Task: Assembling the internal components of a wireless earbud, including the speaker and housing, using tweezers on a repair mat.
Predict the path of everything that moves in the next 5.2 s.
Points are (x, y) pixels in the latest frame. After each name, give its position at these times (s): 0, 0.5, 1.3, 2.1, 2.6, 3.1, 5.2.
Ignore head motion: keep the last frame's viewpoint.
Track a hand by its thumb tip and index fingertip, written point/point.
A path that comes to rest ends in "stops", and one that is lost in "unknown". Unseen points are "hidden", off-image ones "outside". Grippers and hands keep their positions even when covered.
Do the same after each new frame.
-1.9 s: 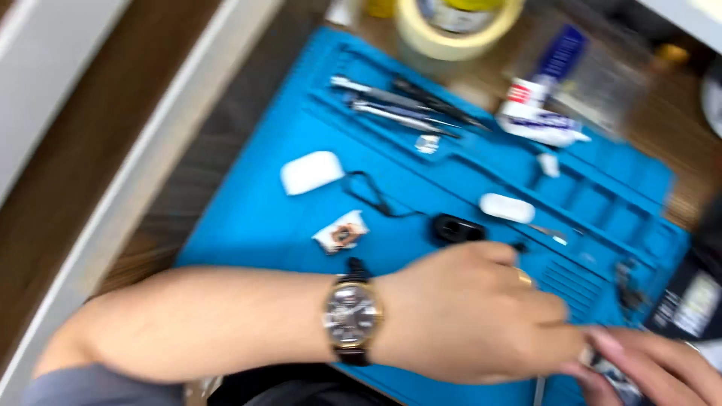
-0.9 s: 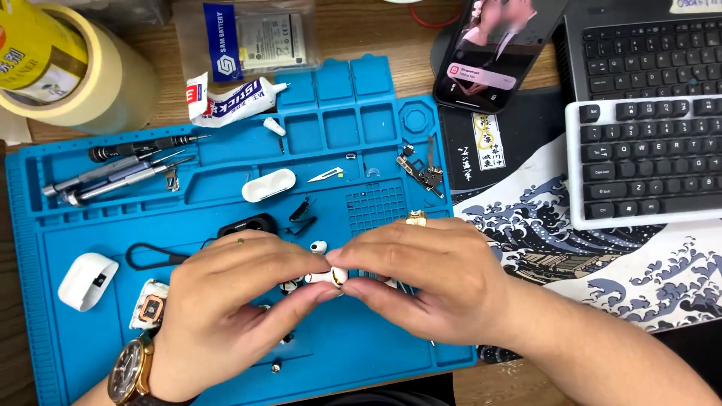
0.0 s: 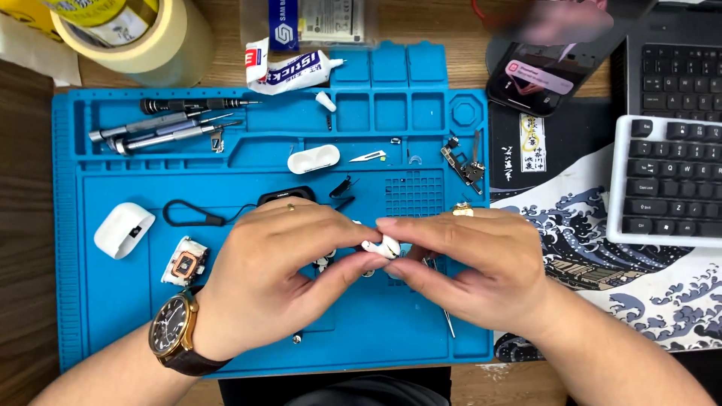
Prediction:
white stemmed earbud: (384, 246) (380, 249) (370, 240) (374, 249) (383, 251) (383, 261) hidden
left hand: (379, 261)/(376, 245) (377, 269)/(383, 256) (345, 257)/(351, 266) (349, 265)/(359, 285) (353, 260)/(371, 281) (359, 276)/(386, 280) unknown
right hand: (389, 264)/(390, 228) (392, 254)/(379, 224) (385, 238)/(384, 215) (395, 247)/(394, 227) (399, 256)/(401, 232) (390, 269)/(384, 243) unknown

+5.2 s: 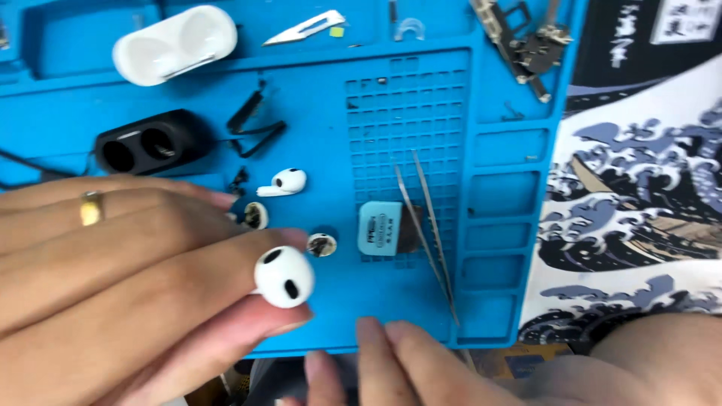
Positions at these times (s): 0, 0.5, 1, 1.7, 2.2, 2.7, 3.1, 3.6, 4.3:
white stemmed earbud: hidden hidden hidden (278, 262) (235, 223) (238, 226) (267, 352) (295, 350) (294, 163)

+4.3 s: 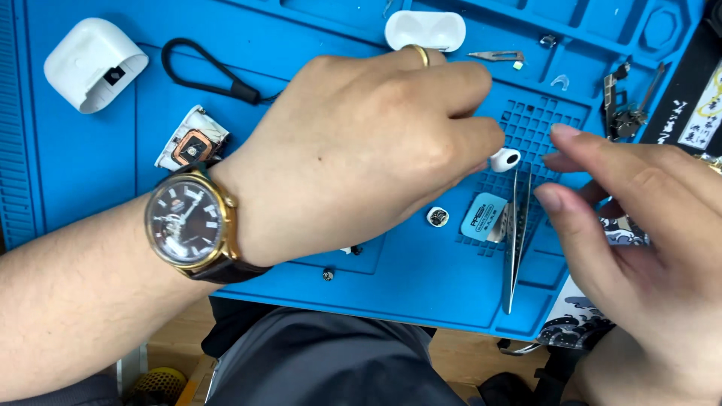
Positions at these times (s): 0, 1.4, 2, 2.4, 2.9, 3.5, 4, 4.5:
white stemmed earbud: (503, 160) hidden hidden (498, 178) stops
open white earbud half-shell with speaker: (438, 217) hidden (552, 242) (544, 249) (552, 269) (561, 257) (568, 242) (575, 227)
left hand: (458, 138)/(440, 155) (498, 147)/(484, 139) (554, 262)/(577, 222) (556, 261)/(591, 239) (551, 234)/(577, 257) (572, 229)/(593, 244) (476, 183)/(483, 211) (652, 201)/(602, 206)
right hand: (541, 191)/(557, 132) (437, 226)/(456, 199) (528, 248)/(553, 215) (547, 290)/(565, 238) (525, 299)/(553, 271) (536, 272)/(577, 234) (554, 225)/(582, 186) (523, 234)/(589, 206)

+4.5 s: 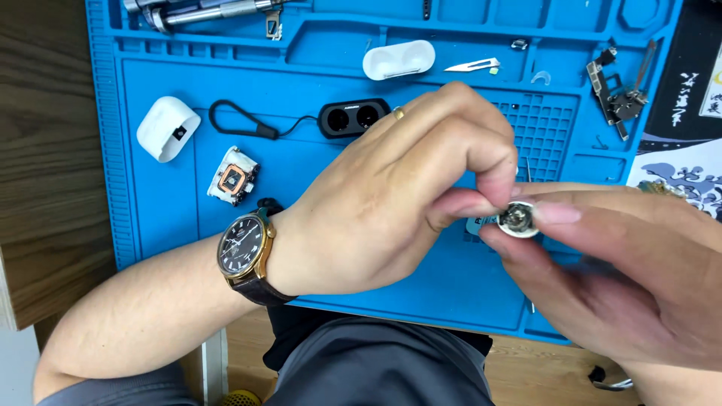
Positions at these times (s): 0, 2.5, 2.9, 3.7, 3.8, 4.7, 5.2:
open white earbud half-shell with speaker: (519, 218) hidden (644, 120) (396, 146) (386, 143) (438, 203) (436, 209)
metal tweezers: (528, 180) (528, 180) (528, 180) (514, 207) (547, 248) (580, 300) (568, 293)
left hand: (484, 183)/(494, 193) (554, 62)/(558, 78) (578, 152)/(620, 80) (383, 157)/(383, 119) (393, 166)/(397, 113) (454, 216)/(442, 198) (451, 217)/(449, 211)

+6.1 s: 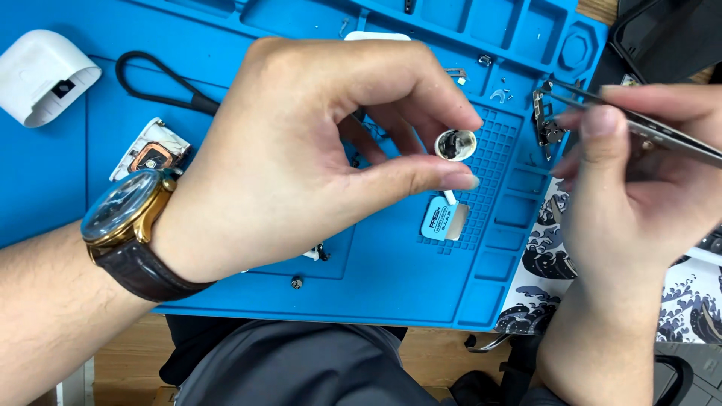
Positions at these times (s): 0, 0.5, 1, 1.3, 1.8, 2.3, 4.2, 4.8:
open white earbud half-shell with speaker: (456, 144) (469, 200) (468, 205) (466, 191) (458, 164) (468, 184) hidden (284, 31)
metal tweezers: (643, 124) (559, 291) (555, 294) (628, 251) (644, 131) (597, 254) (697, 160) (511, 194)
left hand: (480, 185)/(474, 144) (477, 218)/(496, 194) (474, 227)/(487, 205) (478, 221)/(479, 184) (471, 189)/(475, 157) (469, 204)/(489, 174) unknown
right hand: (606, 102)/(619, 99) (538, 315)/(551, 271) (530, 322)/(543, 275) (686, 320)/(589, 247) (579, 94)/(590, 94) (591, 275)/(591, 237) (677, 131)/(628, 143) (476, 196)/(528, 238)

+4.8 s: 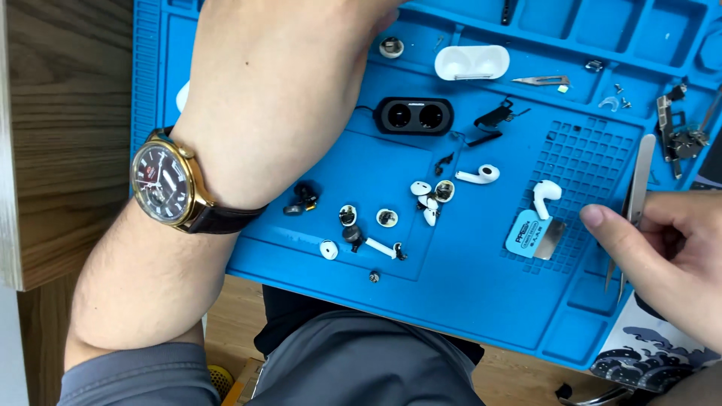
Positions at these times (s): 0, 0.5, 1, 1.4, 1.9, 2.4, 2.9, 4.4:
metal tweezers: (633, 214) (601, 221) (583, 222) stops
opened black earbud: (301, 200) (301, 200) (301, 200) (301, 200) (293, 197) (290, 226) (448, 294) hidden
right hand: (585, 215)/(655, 271) (569, 218)/(632, 277) (524, 239)/(583, 252) (531, 228)/(569, 224) (532, 234)/(560, 229) (527, 240)/(546, 238) (443, 325)/(450, 288) outside

